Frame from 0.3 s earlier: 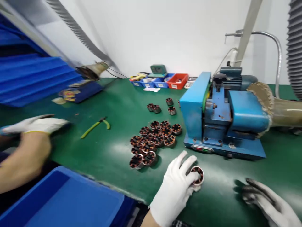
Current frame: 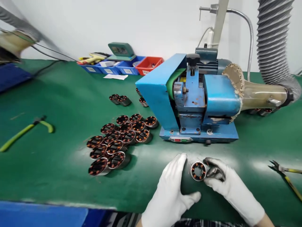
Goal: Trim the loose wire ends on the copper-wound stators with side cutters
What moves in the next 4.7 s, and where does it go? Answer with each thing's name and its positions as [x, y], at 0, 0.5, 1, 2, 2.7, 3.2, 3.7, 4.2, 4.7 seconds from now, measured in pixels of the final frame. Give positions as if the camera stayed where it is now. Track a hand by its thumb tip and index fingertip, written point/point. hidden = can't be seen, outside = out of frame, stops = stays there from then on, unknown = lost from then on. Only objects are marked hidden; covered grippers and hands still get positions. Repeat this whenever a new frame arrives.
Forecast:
copper-wound stator: [199, 172] [197, 173] [196, 174] [206, 173] [204, 178] [206, 176] [210, 185] [212, 202] [214, 185]
left hand: [192, 186]/[186, 156] [205, 182]/[199, 159] [206, 183]/[203, 165] [205, 180]/[210, 172] [206, 178]/[209, 172] [211, 189]/[211, 179] [211, 197]/[219, 187] [211, 201]/[214, 178] [204, 180]/[216, 175]
right hand: [203, 180]/[202, 162] [241, 152]/[240, 150] [210, 170]/[206, 174] [210, 175]/[208, 184] [214, 177]/[206, 174] [220, 174]/[215, 182] [224, 177]/[218, 186] [223, 180]/[219, 190] [215, 171]/[214, 187]

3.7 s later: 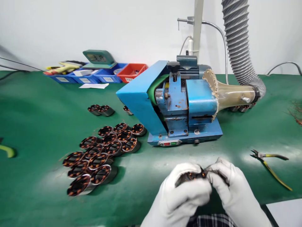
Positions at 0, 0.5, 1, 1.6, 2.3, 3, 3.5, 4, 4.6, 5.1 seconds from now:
yellow-handled side cutters: [266, 161] [266, 161] [266, 161] [268, 156] [239, 206] [233, 197] [281, 135] [263, 158] [256, 152] [256, 152]
copper-wound stator: [193, 177] [196, 190] [202, 180] [198, 180] [213, 191] [215, 190] [188, 179] [193, 181] [208, 187] [213, 197]
left hand: [200, 192]/[205, 180] [201, 196]/[200, 173] [195, 179]/[205, 171] [204, 191]/[204, 172] [213, 192]/[219, 195] [211, 191]/[218, 192] [189, 183]/[190, 159] [200, 192]/[199, 171] [210, 197]/[217, 177] [210, 177]/[220, 184]
right hand: [211, 172]/[207, 181] [210, 174]/[207, 184] [205, 168]/[205, 184] [261, 159]/[259, 147] [233, 217]/[223, 210] [223, 203]/[226, 212] [288, 118]/[276, 121] [265, 159]/[252, 144] [227, 197]/[218, 177] [243, 163]/[238, 164]

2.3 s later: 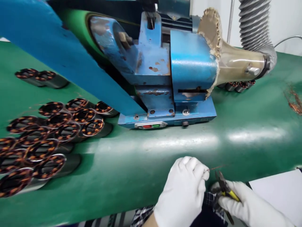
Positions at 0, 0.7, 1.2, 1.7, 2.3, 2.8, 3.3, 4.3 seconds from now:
yellow-handled side cutters: [226, 191] [221, 183] [273, 120] [253, 141] [262, 141] [262, 141] [262, 141] [236, 144]
copper-wound stator: [201, 177] [202, 175] [174, 165] [179, 168] [196, 181] [201, 192] [203, 201] [202, 191]
left hand: [200, 178]/[206, 180] [199, 177]/[206, 177] [174, 168]/[176, 144] [186, 177]/[186, 157] [198, 198]/[207, 167] [199, 170]/[210, 174] [209, 198]/[203, 177] [213, 195]/[208, 167]
right hand: [219, 200]/[209, 192] [210, 187]/[211, 194] [287, 101]/[272, 105] [254, 142]/[244, 128] [217, 189]/[210, 169] [245, 154]/[235, 155] [246, 158]/[233, 150] [232, 147]/[235, 132]

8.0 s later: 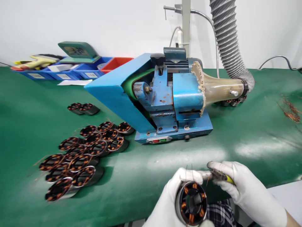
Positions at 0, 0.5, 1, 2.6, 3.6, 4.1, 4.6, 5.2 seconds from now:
yellow-handled side cutters: [223, 177] [246, 150] stops
copper-wound stator: [193, 199] [194, 190] [201, 187] [237, 112] hidden [237, 102] stops
copper-wound stator: [117, 145] [117, 145] [117, 145] [117, 145] [117, 155] [187, 169] [188, 171] [188, 172]
right hand: [213, 181]/[205, 176] [240, 152]/[243, 143] [194, 201]/[200, 172] [232, 110]/[234, 109] unknown

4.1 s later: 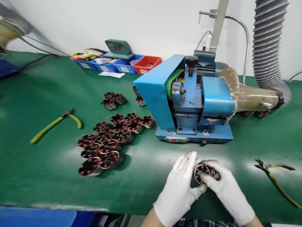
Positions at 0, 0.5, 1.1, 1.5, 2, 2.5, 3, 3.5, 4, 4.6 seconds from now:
copper-wound stator: [201, 175] [202, 176] [202, 177] [202, 179] [205, 179] [211, 179] [210, 181] [202, 178] [206, 178] [214, 191]
left hand: [201, 186]/[198, 156] [211, 189]/[203, 157] [209, 186]/[207, 169] [208, 187]/[207, 169] [209, 187]/[209, 157] [208, 188]/[215, 173] [210, 182]/[213, 185] [207, 188]/[207, 162] [210, 191]/[215, 185] [210, 198]/[219, 174]
right hand: [201, 175]/[200, 166] [234, 163]/[231, 155] [213, 161]/[210, 164] [230, 178]/[224, 168] [213, 182]/[204, 172] [214, 177]/[214, 188] [238, 172]/[236, 164] [216, 179]/[209, 175] [220, 179]/[216, 188] [226, 184]/[220, 184]

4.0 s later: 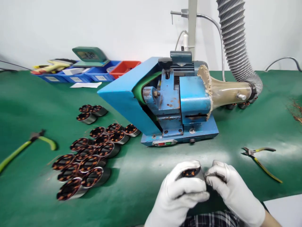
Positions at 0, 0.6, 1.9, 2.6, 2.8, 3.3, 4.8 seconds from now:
yellow-handled side cutters: [257, 157] [257, 157] [257, 157] [257, 157] [257, 157] [264, 160] [211, 165]
copper-wound stator: [193, 177] [199, 187] [198, 191] [191, 177] [190, 178] [198, 180] [175, 170]
left hand: [199, 188]/[201, 181] [200, 195]/[204, 171] [195, 193]/[205, 178] [196, 184]/[198, 170] [194, 185]/[196, 171] [199, 178]/[207, 176] [178, 165]/[180, 167]
right hand: [208, 174]/[205, 184] [213, 178]/[207, 179] [210, 176]/[208, 184] [205, 174]/[199, 178] [236, 164]/[226, 168] [256, 160]/[264, 154] [208, 167]/[199, 163]

